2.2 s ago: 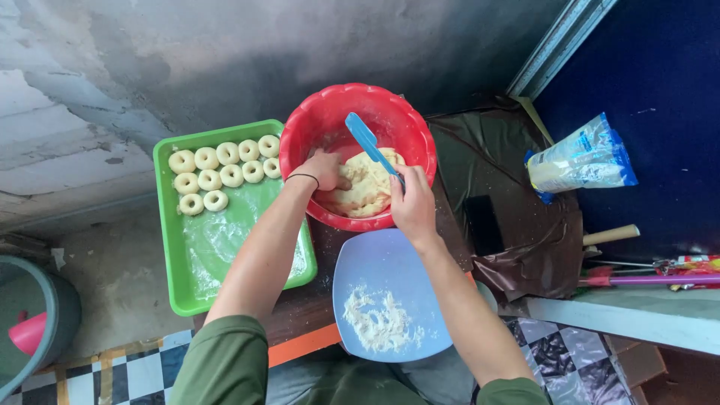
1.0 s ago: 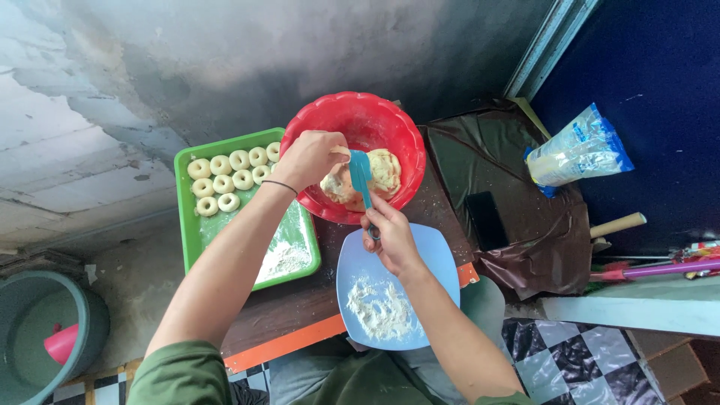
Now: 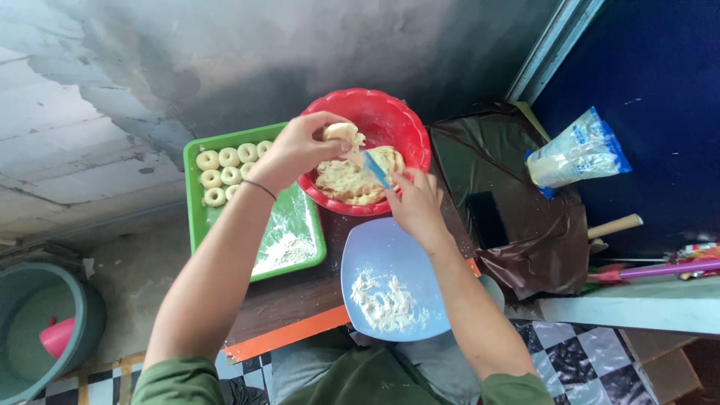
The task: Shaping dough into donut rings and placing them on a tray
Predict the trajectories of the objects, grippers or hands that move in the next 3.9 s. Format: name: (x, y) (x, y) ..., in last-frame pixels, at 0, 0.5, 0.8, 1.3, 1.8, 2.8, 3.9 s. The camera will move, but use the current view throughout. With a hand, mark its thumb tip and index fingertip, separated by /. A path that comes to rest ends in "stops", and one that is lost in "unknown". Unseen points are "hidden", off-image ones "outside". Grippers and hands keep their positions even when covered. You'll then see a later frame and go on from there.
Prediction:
blue spatula: (380, 175) (364, 160) stops
small piece of dough: (340, 135) (345, 190) (305, 209) (291, 252) hidden hidden (414, 260)
left hand: (351, 150)/(353, 123) (366, 203)/(362, 181) (320, 215)/(316, 198) (291, 250)/(294, 237) (289, 212)/(303, 227) (319, 209)/(364, 179) (337, 284)/(338, 278)
right hand: (387, 193)/(391, 177) (363, 198)/(359, 188) (385, 189)/(388, 172) (350, 194)/(331, 179) (352, 191)/(350, 195) (324, 322)/(324, 243) (412, 275)/(416, 242)

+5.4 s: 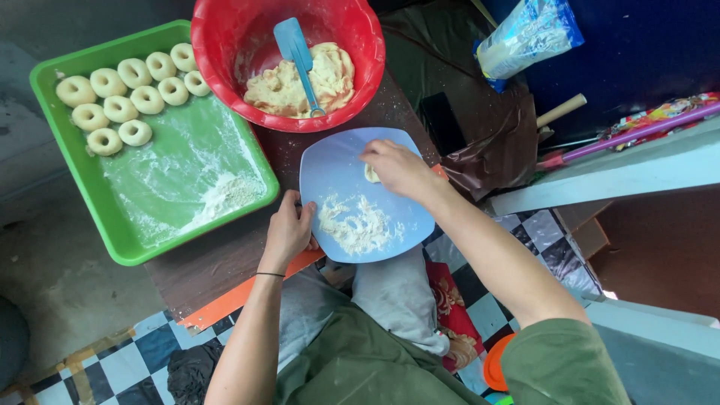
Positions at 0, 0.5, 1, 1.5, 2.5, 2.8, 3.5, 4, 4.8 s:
small piece of dough: (371, 172) (385, 169) (383, 169) (388, 164) (395, 178) (392, 172) (392, 160) (386, 165) (390, 168)
left hand: (313, 205)/(308, 200) (312, 204)/(306, 199) (313, 204)/(308, 201) (313, 203)/(309, 201) (314, 204)/(310, 201) (315, 204)/(311, 201) (316, 204)/(311, 201) (316, 204)/(312, 202) (382, 184)/(389, 161)
right hand: (373, 169)/(365, 164) (415, 189)/(386, 175) (374, 186)/(373, 175) (407, 181)/(395, 161) (415, 193)/(397, 179) (413, 182)/(393, 175) (394, 154)/(394, 151) (400, 183)/(385, 159) (391, 170)/(386, 162)

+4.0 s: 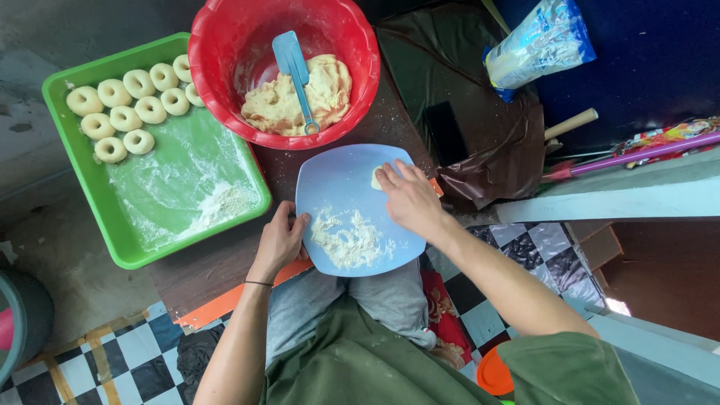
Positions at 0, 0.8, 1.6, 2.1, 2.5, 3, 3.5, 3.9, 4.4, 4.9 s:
small piece of dough: (379, 178) (380, 183) (376, 191) (372, 180) (387, 177) (380, 190) (384, 196) (381, 192) (376, 183) (377, 184)
left hand: (305, 217)/(303, 213) (371, 200)/(378, 178) (373, 207)/(370, 181) (375, 184)/(371, 174) (381, 186)/(373, 185) (372, 195)/(367, 181) (381, 199)/(377, 199) (340, 220)/(333, 193) (298, 224)/(291, 209) (296, 224)/(290, 210)
right hand: (393, 196)/(378, 172) (382, 185)/(377, 177) (387, 197)/(390, 172) (386, 180)/(379, 172) (393, 174)/(390, 164) (377, 202)/(379, 177) (394, 199)/(391, 184) (389, 185)/(381, 178) (387, 207)/(373, 189) (391, 169)/(381, 156)

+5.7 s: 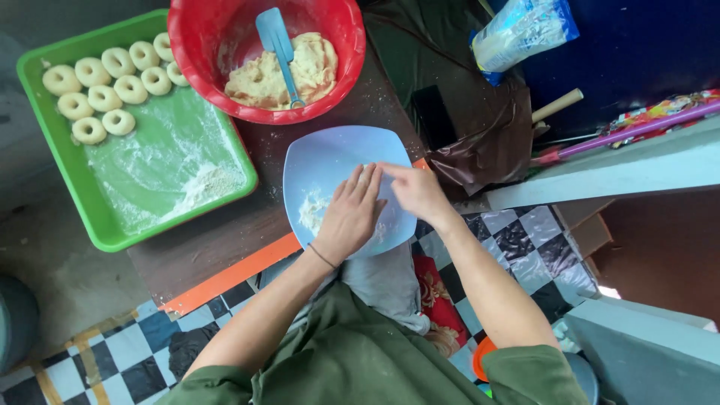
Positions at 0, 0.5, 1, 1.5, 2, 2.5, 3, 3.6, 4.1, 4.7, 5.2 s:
small piece of dough: (369, 168) (369, 176) (369, 160) (360, 158) (354, 154) (355, 153) (357, 157) (359, 159) (372, 157) (373, 156) (371, 167)
left hand: (385, 200)/(380, 170) (388, 198)/(381, 176) (366, 157)/(387, 140) (363, 159)/(354, 161) (345, 175)/(353, 156) (348, 162)/(352, 159) (354, 157)/(351, 151) (358, 159)/(356, 156) (375, 159)/(364, 154) (361, 148)/(358, 143) (369, 141)/(400, 146)
right hand: (396, 182)/(378, 166) (405, 184)/(409, 162) (397, 165)/(401, 148) (398, 161)/(402, 148) (399, 162)/(402, 149) (368, 162)/(376, 149) (365, 159)/(368, 156) (371, 183)/(367, 172) (394, 161)/(405, 134) (383, 155)/(384, 140) (363, 146)/(369, 109)

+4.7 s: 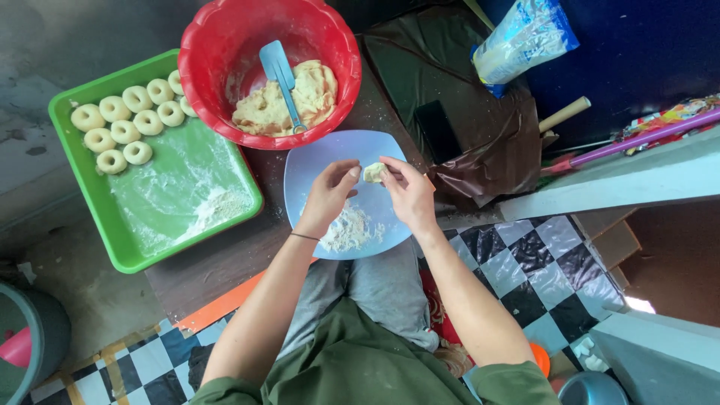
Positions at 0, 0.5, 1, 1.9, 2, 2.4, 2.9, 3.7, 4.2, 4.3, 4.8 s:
small piece of dough: (375, 172) (372, 183) (369, 195) (340, 194) (334, 197) (349, 164) (351, 171) (362, 179) (354, 181) (354, 183) (370, 183)
left hand: (359, 168)/(358, 162) (365, 161)/(398, 163) (373, 188)/(382, 178) (338, 193)/(339, 190) (336, 199)/(336, 195) (283, 216)/(281, 225) (284, 227)/(278, 211) (280, 223)/(283, 219) (338, 191)/(328, 173) (348, 184)/(348, 177) (318, 205)/(321, 192)
right hand: (383, 172)/(383, 158) (359, 166)/(363, 131) (398, 154)/(392, 137) (349, 193)/(351, 182) (343, 197)/(342, 186) (350, 165)/(353, 158) (349, 180)/(348, 162) (360, 185)/(361, 172) (357, 193)/(352, 168) (355, 198)/(354, 167) (367, 181)/(368, 167)

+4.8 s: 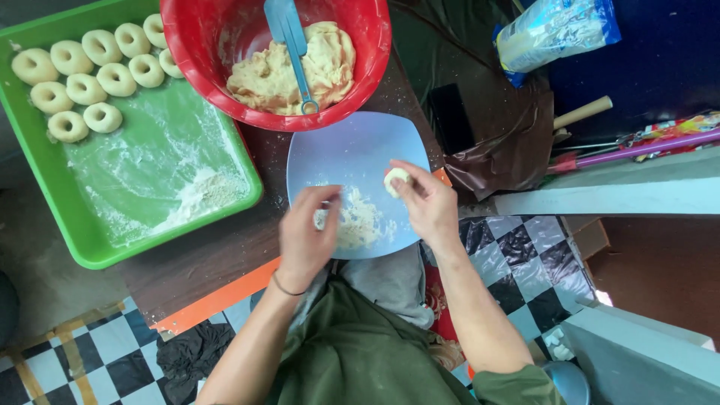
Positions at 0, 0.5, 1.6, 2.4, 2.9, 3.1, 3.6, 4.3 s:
small piece of dough: (396, 181) (359, 159) (369, 162) (373, 170) (371, 166) (375, 168) (382, 159) (389, 169)
left hand: (336, 203)/(341, 189) (290, 209)/(288, 189) (299, 211)/(298, 185) (300, 211)/(301, 188) (297, 209)/(298, 189) (299, 210)/(299, 190) (299, 210)/(300, 189) (302, 212)/(306, 191)
right hand: (393, 179)/(394, 162) (383, 149)/(380, 145) (377, 167)/(368, 151) (385, 179)/(373, 170) (393, 191)/(366, 162) (388, 155)/(373, 138) (381, 157)/(381, 145) (412, 204)/(394, 175)

